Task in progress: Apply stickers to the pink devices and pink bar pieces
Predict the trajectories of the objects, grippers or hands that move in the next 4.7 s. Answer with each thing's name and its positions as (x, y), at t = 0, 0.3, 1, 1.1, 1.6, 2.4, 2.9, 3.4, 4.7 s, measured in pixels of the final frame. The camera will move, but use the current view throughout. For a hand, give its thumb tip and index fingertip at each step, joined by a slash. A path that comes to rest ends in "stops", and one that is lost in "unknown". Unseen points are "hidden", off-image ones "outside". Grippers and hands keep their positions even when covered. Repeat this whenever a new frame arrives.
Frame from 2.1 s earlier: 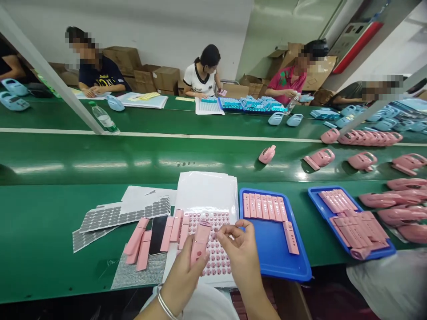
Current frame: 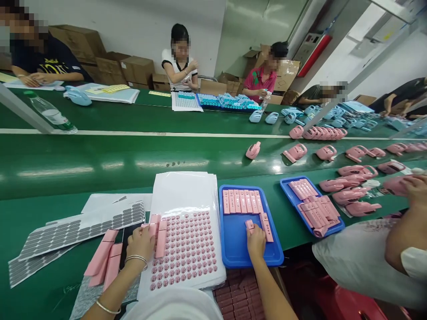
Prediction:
pink bar piece: (251, 231) (263, 233) (258, 229) stops
pink bar piece: (153, 228) (153, 228) (139, 255) (138, 259) (161, 265) (162, 261) (237, 225) (251, 236) (251, 236)
pink bar piece: (161, 238) (161, 238) (161, 238) (161, 238) (161, 238) (161, 238) (161, 238) (163, 248) (158, 268)
left hand: (151, 233)/(148, 226) (151, 239)/(150, 234) (146, 259)/(141, 249) (148, 261)/(144, 250) (169, 262)/(171, 246) (172, 261)/(170, 242) (160, 239)/(157, 231) (164, 250)/(164, 244) (157, 255)/(163, 245)
right hand: (248, 224)/(252, 223) (244, 213)/(249, 209) (203, 209)/(205, 206) (203, 207)/(205, 205) (174, 232)/(193, 219) (175, 235)/(189, 227) (235, 218)/(239, 215) (203, 214)/(205, 208) (167, 235)/(187, 222)

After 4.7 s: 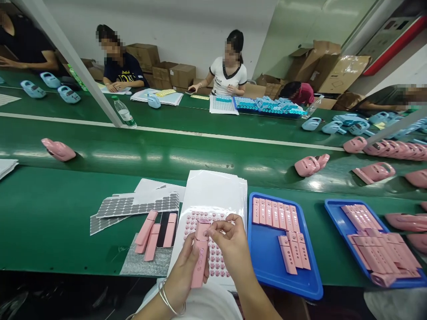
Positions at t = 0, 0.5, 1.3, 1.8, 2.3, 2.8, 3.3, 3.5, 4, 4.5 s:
pink bar piece: (199, 255) (199, 255) (243, 230) (281, 254) stops
pink bar piece: (146, 228) (146, 228) (146, 228) (144, 220) (164, 234) (183, 247) (190, 247) (190, 249) (192, 246) (264, 239)
left hand: (198, 243)/(200, 235) (200, 243)/(203, 238) (185, 243)/(186, 230) (149, 226)/(144, 224) (170, 235)/(168, 234) (183, 236)/(193, 253) (187, 235)/(201, 252) (186, 235)/(201, 253) (190, 235)/(205, 250) (173, 228)/(170, 220)
right hand: (211, 228)/(227, 220) (208, 229)/(224, 221) (239, 232)/(244, 222) (245, 221)/(248, 216) (223, 212)/(225, 209) (208, 215)/(222, 211) (202, 222)/(219, 217) (202, 224)/(218, 218) (199, 232)/(208, 218) (263, 237)/(267, 235)

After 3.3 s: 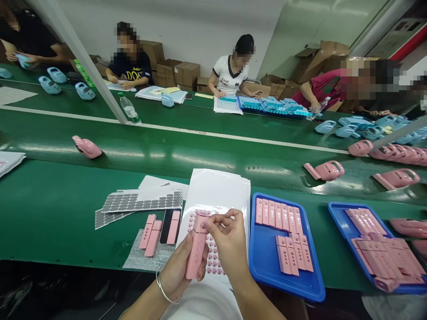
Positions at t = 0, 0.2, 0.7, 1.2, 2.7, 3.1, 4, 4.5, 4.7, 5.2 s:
pink bar piece: (197, 244) (198, 246) (199, 244) (267, 239) (274, 247) stops
pink bar piece: (173, 227) (173, 227) (173, 227) (175, 220) (191, 252) (196, 255) (194, 255) (206, 246) (255, 233) (266, 247)
pink bar piece: (153, 238) (153, 238) (153, 238) (153, 238) (153, 238) (153, 238) (153, 238) (153, 238) (153, 238) (162, 225)
left hand: (193, 232)/(206, 250) (192, 232)/(207, 251) (196, 233)/(210, 248) (176, 226)/(173, 217) (187, 236)/(200, 246) (192, 237)/(206, 254) (191, 237)/(205, 256) (195, 233)/(211, 239) (173, 228)/(169, 223) (159, 228)/(155, 220)
right hand: (208, 220)/(225, 216) (209, 222)/(224, 217) (204, 230)/(214, 217) (265, 237)/(270, 235) (207, 219)/(222, 213) (207, 227)/(223, 218) (205, 225)/(216, 219) (207, 236)/(216, 220) (248, 229)/(253, 224) (239, 215)/(242, 211)

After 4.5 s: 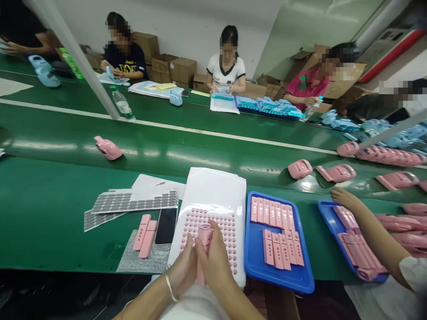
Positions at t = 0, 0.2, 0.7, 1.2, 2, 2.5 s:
pink bar piece: (203, 247) (250, 232) (261, 245) stops
pink bar piece: (148, 238) (148, 238) (154, 226) (164, 238) (195, 266) (192, 265)
left hand: (191, 234)/(207, 239) (169, 228)/(164, 223) (154, 228)/(149, 220) (158, 227)/(157, 219) (191, 235)/(201, 231) (189, 233)/(202, 236)
right hand: (204, 237)/(213, 220) (244, 228)/(248, 223) (235, 214)/(237, 210) (233, 208)/(234, 206) (205, 231)/(222, 225) (209, 226)/(217, 227)

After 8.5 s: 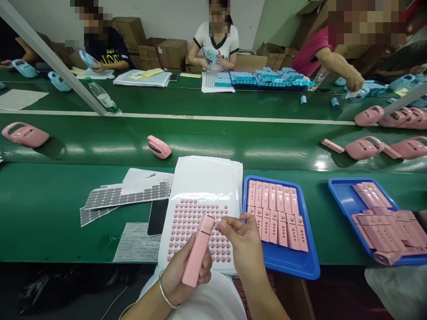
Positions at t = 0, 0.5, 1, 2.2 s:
pink bar piece: (198, 251) (198, 257) (205, 257) (201, 254)
left hand: (196, 234)/(208, 252) (191, 234)/(209, 248) (199, 236)/(211, 247) (196, 233)/(210, 243)
right hand: (223, 220)/(240, 217) (219, 225)/(235, 225) (214, 228)/(229, 227) (221, 220)/(227, 219)

